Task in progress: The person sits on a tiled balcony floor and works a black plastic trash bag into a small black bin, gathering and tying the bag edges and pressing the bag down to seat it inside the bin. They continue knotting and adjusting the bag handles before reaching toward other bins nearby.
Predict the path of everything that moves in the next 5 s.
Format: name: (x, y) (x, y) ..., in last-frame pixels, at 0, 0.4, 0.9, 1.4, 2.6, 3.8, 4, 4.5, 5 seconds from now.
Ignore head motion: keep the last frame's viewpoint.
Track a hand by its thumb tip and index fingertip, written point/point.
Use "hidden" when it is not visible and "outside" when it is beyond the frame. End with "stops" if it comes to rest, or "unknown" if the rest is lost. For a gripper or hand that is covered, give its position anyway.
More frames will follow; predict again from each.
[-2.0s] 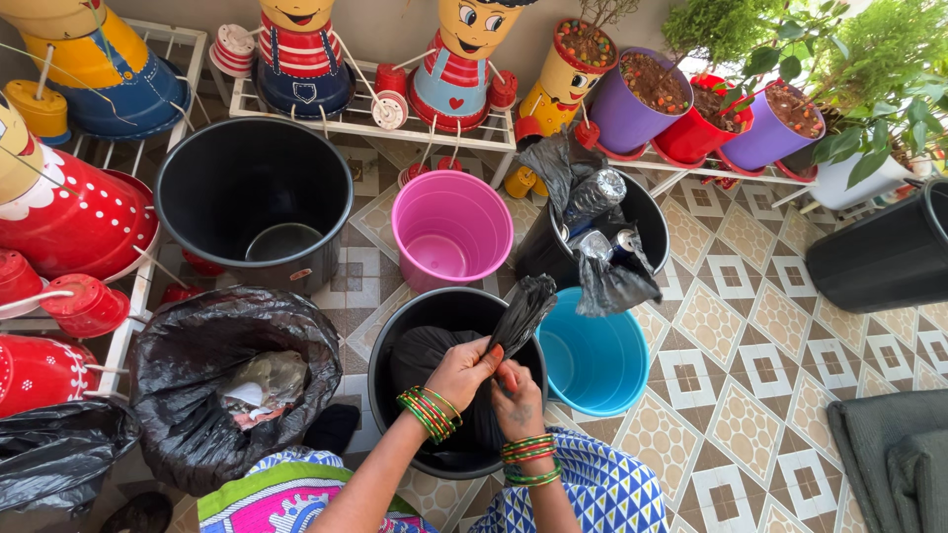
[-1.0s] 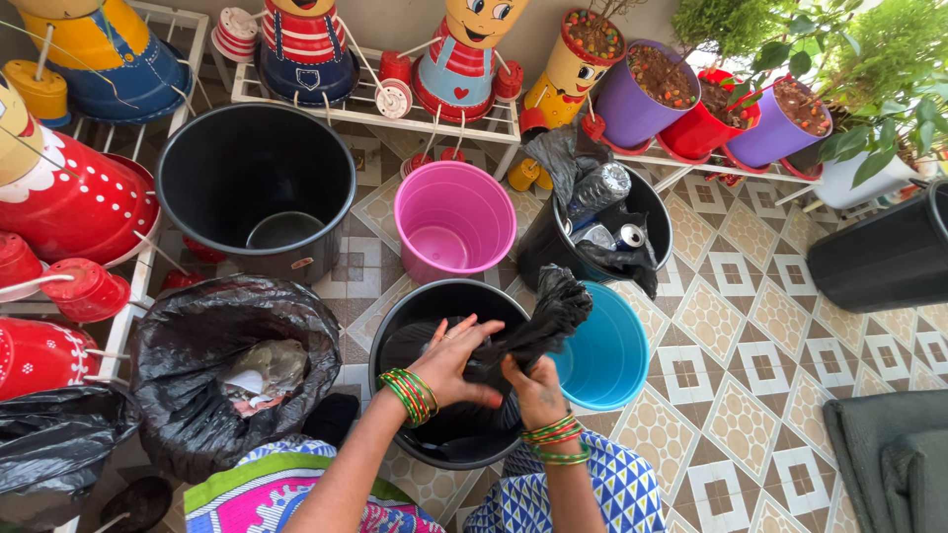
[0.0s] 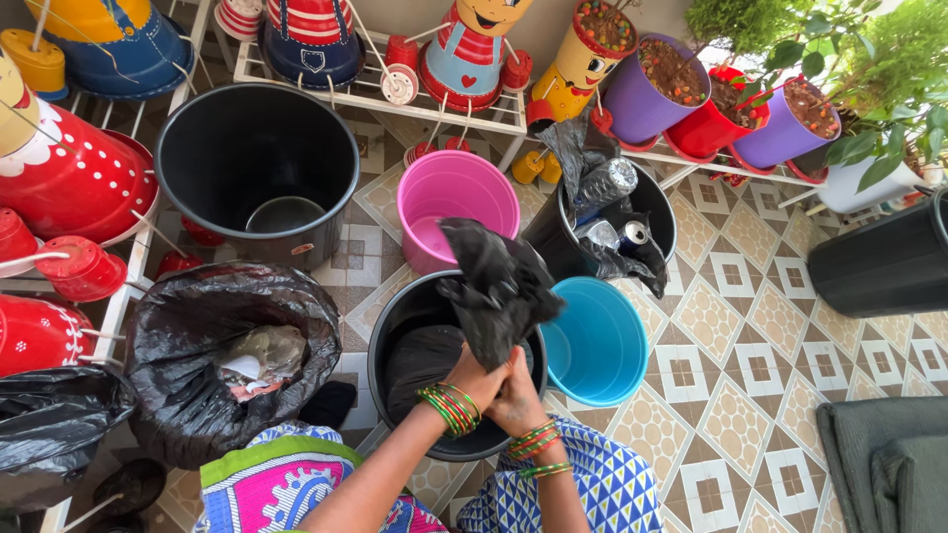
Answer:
filled black plastic trash bag: (456, 341) (499, 363) (479, 389) (475, 409) (447, 355) (456, 376) stops
left hand: (519, 354)/(511, 334) (495, 374)/(509, 347) (503, 378)/(519, 353) (490, 391)/(503, 389) (515, 369)/(509, 366) (494, 357)/(493, 356) (488, 344)/(487, 351) (496, 353)/(488, 365) (493, 359)/(492, 364)
right hand: (466, 398)/(494, 340) (484, 381)/(482, 367) (512, 415)/(501, 403) (552, 394)/(516, 406) (537, 347)/(520, 344) (530, 363)/(518, 340) (522, 395)/(511, 381) (508, 401)/(500, 364) (521, 351)/(508, 341)

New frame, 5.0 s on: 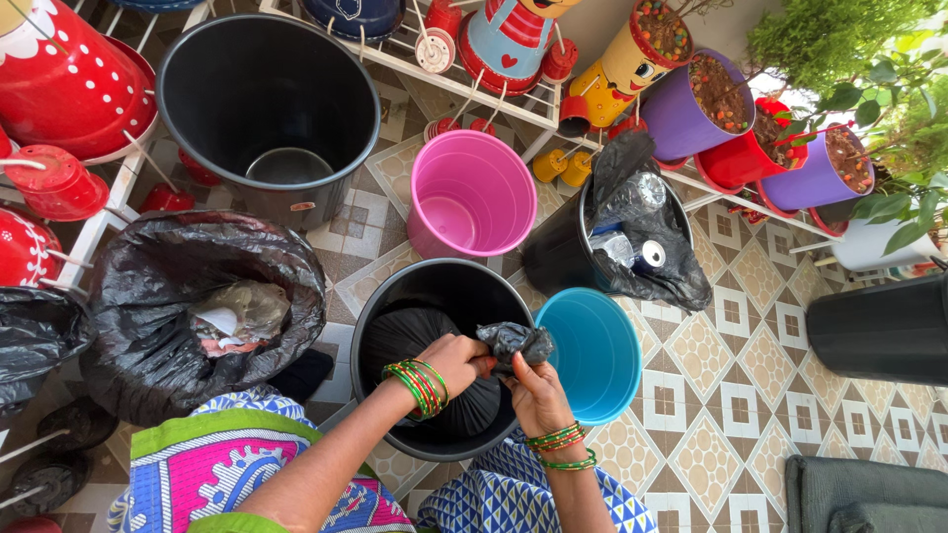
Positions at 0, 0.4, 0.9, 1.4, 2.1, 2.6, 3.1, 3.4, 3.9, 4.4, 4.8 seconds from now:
left hand: (491, 361)/(487, 365) (481, 350)/(488, 350) (489, 360)/(479, 361) (480, 381)/(483, 382) (489, 373)/(482, 375) (487, 374)/(470, 375) (488, 377)/(478, 375) (482, 380)/(475, 377) (477, 372)/(471, 367) (471, 367)/(474, 363) (472, 362)/(465, 355)
right hand: (520, 357)/(508, 344) (505, 399)/(500, 379) (545, 342)/(586, 315) (485, 379)/(467, 382) (500, 373)/(498, 359) (491, 380)/(500, 374) (507, 356)/(497, 346) (485, 385)/(482, 378) (479, 383)/(475, 385) (502, 369)/(499, 370) (493, 366)/(498, 357)

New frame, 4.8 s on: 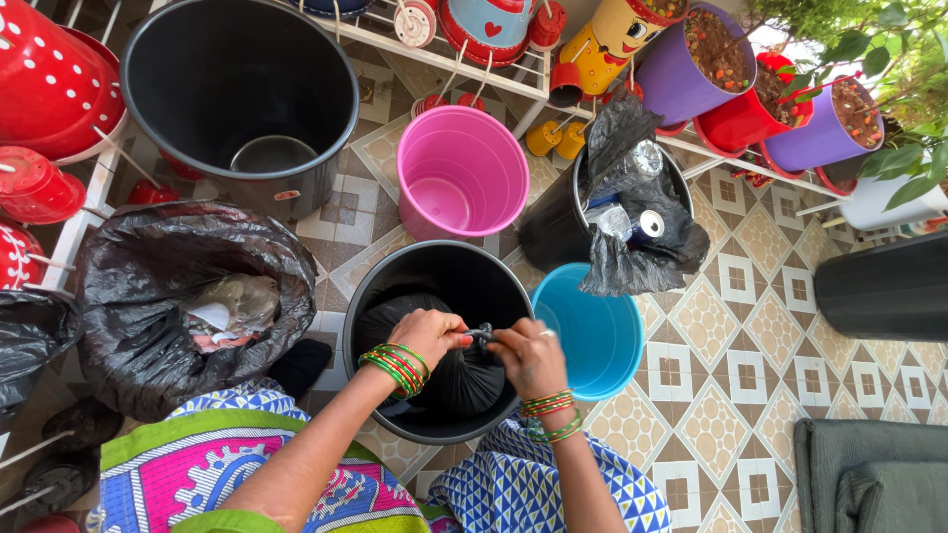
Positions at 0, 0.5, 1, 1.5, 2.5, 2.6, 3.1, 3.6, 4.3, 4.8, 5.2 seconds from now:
filled black plastic trash bag: (437, 355) (425, 342) (427, 349) (427, 346) (438, 337) (438, 335) (446, 344) (440, 329) (433, 335) stops
left hand: (470, 341)/(463, 335) (476, 350)/(475, 344) (471, 341)/(468, 338) (459, 323)/(455, 320) (479, 350)/(481, 344) (479, 352)/(484, 346) (472, 332)/(472, 328) (449, 329)/(449, 329) (441, 344)/(439, 345) (441, 344)/(438, 335) (438, 349)/(434, 325)
right hand: (492, 344)/(496, 335) (468, 357)/(470, 313) (460, 352)/(456, 348) (460, 350)/(464, 324) (506, 349)/(492, 337) (506, 348)/(492, 334) (485, 346)/(477, 330) (448, 361)/(453, 340) (440, 362)/(446, 351) (433, 361)/(438, 353) (430, 364)/(439, 347)

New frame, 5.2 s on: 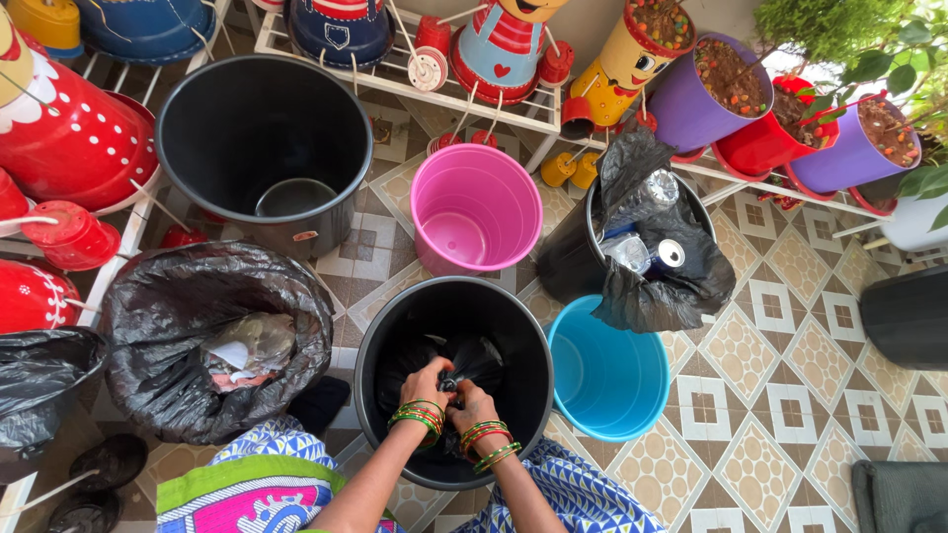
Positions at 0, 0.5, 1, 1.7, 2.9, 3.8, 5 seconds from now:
filled black plastic trash bag: (444, 376) (444, 378) (445, 375) (450, 359) (445, 377) (461, 366) (450, 377)
left hand: (453, 394)/(449, 369) (458, 389)/(453, 381) (450, 395)/(453, 382) (436, 381)/(434, 378) (452, 384)/(451, 374) stops
right hand: (445, 408)/(454, 390) (458, 408)/(460, 393) (466, 385)/(468, 374) (481, 370)/(500, 365) (471, 408)/(456, 380) (453, 368)/(451, 399) (465, 366)/(458, 375)

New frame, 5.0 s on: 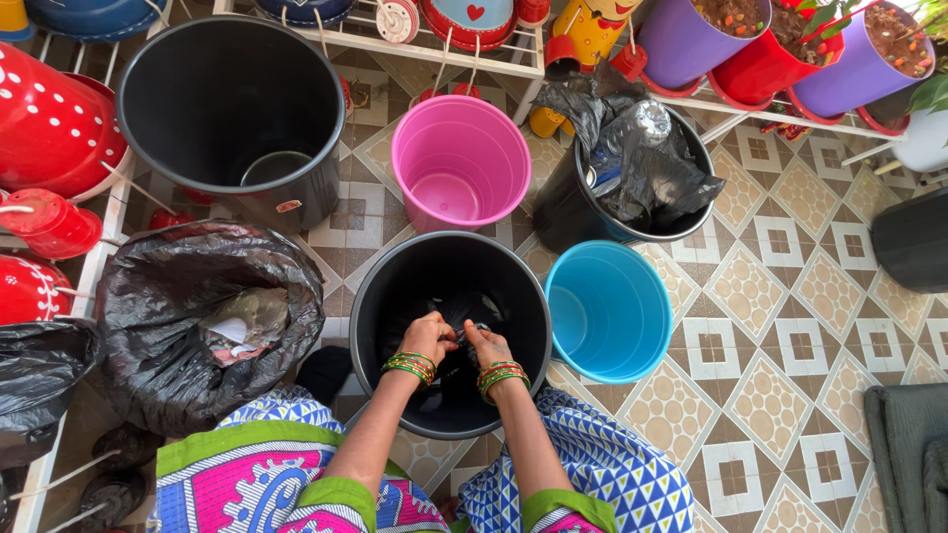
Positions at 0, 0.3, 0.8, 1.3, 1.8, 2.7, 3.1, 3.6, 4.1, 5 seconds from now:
left hand: (450, 345)/(453, 338) (440, 341)/(458, 323) (445, 328)/(448, 319) (451, 329)/(451, 317) (455, 337)/(464, 316) (445, 326)/(432, 326) (437, 326)/(434, 333) (438, 327)/(431, 329) (443, 323)/(430, 319) (442, 328)/(437, 319)
right hand: (467, 323)/(462, 333) (468, 331)/(475, 329) (458, 332)/(461, 330) (460, 330)/(460, 325) (461, 338)/(457, 333) (448, 347)/(454, 327) (445, 344)/(450, 332) (446, 337)/(448, 332) (447, 345)/(448, 328) (442, 337)/(446, 323)

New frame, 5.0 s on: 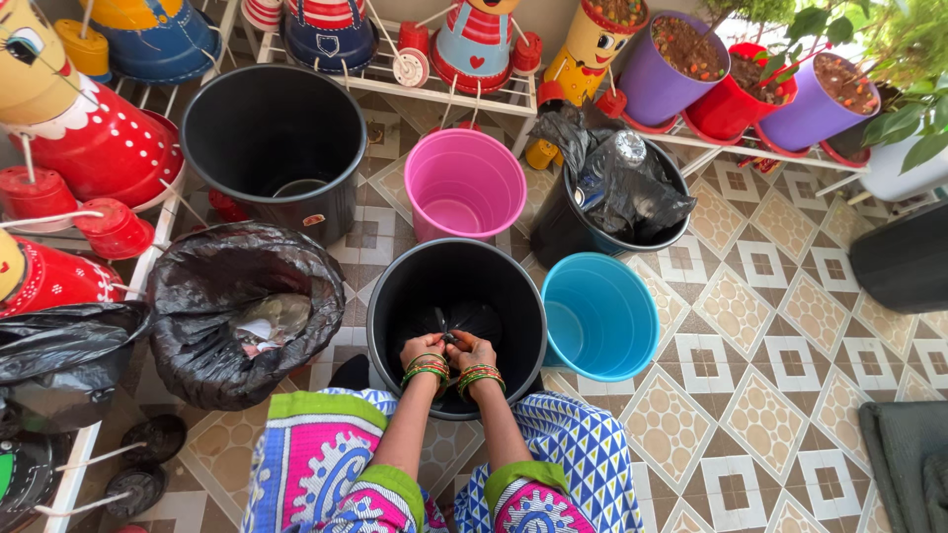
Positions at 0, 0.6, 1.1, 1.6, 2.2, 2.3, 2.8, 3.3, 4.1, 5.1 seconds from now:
filled black plastic trash bag: (450, 332) (450, 339) (452, 337) (455, 343) (454, 336) (451, 332) (450, 330) (459, 329) (458, 327) (470, 313)
left hand: (448, 329)/(444, 322) (450, 334)/(445, 336) (457, 337)/(448, 331) (459, 335)/(453, 338) (454, 328)/(449, 332) (452, 330)/(448, 333) (461, 329)/(455, 331) (472, 323)/(465, 327) (476, 315)/(470, 319) (488, 288)/(483, 291)
right hand: (449, 346)/(452, 333) (458, 351)/(461, 342) (454, 354)/(457, 344) (457, 354)/(458, 343) (458, 344)/(455, 336) (461, 342)/(457, 334) (473, 338)/(470, 330) (483, 335)/(480, 328) (487, 328)/(483, 320) (501, 300)/(500, 289)

